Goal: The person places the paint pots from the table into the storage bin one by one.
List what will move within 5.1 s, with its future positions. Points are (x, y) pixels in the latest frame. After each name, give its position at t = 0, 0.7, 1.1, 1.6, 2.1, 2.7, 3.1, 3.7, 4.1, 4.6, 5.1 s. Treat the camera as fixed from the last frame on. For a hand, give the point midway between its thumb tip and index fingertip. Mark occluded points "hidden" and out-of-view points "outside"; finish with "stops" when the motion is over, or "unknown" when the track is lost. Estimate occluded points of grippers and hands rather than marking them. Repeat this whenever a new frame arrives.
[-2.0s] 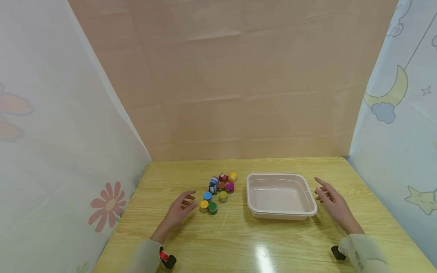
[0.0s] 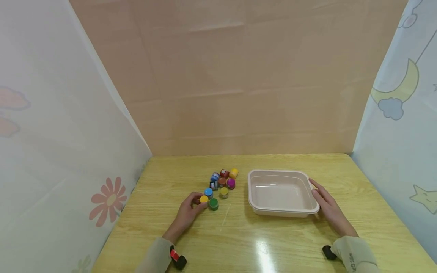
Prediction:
yellow paint pot: (203, 200) (208, 191) (213, 188) (221, 184) (228, 183) (238, 179) (244, 178) (258, 173) (270, 171) (281, 169) (286, 173)
left hand: (208, 201) (212, 192) (217, 189) (225, 185) (233, 184) (243, 180) (250, 178) (264, 174) (277, 171) (290, 170) (294, 174)

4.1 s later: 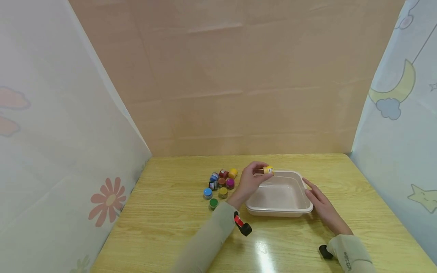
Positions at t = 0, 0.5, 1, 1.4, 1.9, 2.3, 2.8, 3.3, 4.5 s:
yellow paint pot: (268, 171) (280, 169) (285, 173) (286, 176) (287, 181) (284, 185) (283, 187) (283, 188) (286, 190)
left hand: (275, 171) (289, 170) (293, 174) (294, 177) (294, 184) (291, 187) (292, 189) (291, 190) (291, 185)

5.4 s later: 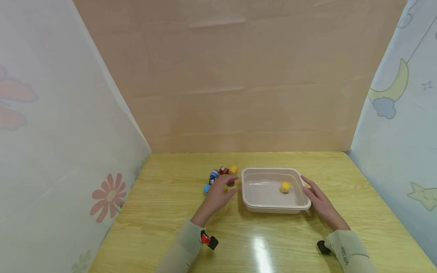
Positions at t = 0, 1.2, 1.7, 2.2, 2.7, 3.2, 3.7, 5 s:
green paint pot: hidden (213, 199) (213, 200) (216, 198) (225, 194) (237, 188) (247, 184) (278, 188)
left hand: (241, 185) (221, 201) (220, 202) (223, 199) (233, 196) (245, 190) (256, 185) (288, 192)

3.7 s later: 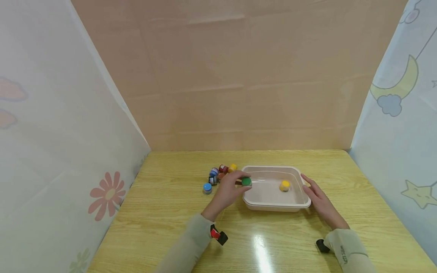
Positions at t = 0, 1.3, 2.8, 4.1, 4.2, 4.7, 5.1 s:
green paint pot: (246, 182) (277, 186) (286, 193) stops
left hand: (255, 183) (287, 190) (291, 194) (291, 192) (291, 191) (275, 179) (248, 176)

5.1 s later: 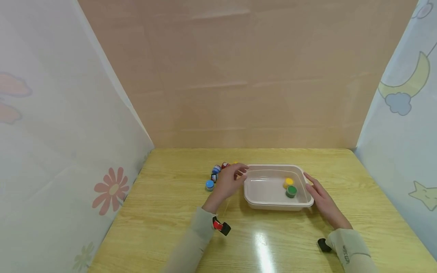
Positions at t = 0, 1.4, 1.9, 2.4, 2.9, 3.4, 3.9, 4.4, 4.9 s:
light blue paint pot: (210, 185) (209, 185) (208, 184) (208, 183) (217, 180) (233, 180) (254, 181) (269, 183) (281, 186)
left hand: (251, 174) (215, 187) (214, 187) (214, 185) (223, 180) (242, 179) (264, 181) (278, 184) (292, 189)

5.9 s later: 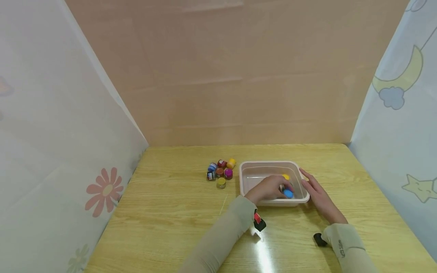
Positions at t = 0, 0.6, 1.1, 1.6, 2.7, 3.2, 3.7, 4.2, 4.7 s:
left hand: (297, 198) (296, 199) (296, 199) (297, 198) (264, 173) (230, 169) (222, 176) (217, 175) (216, 177)

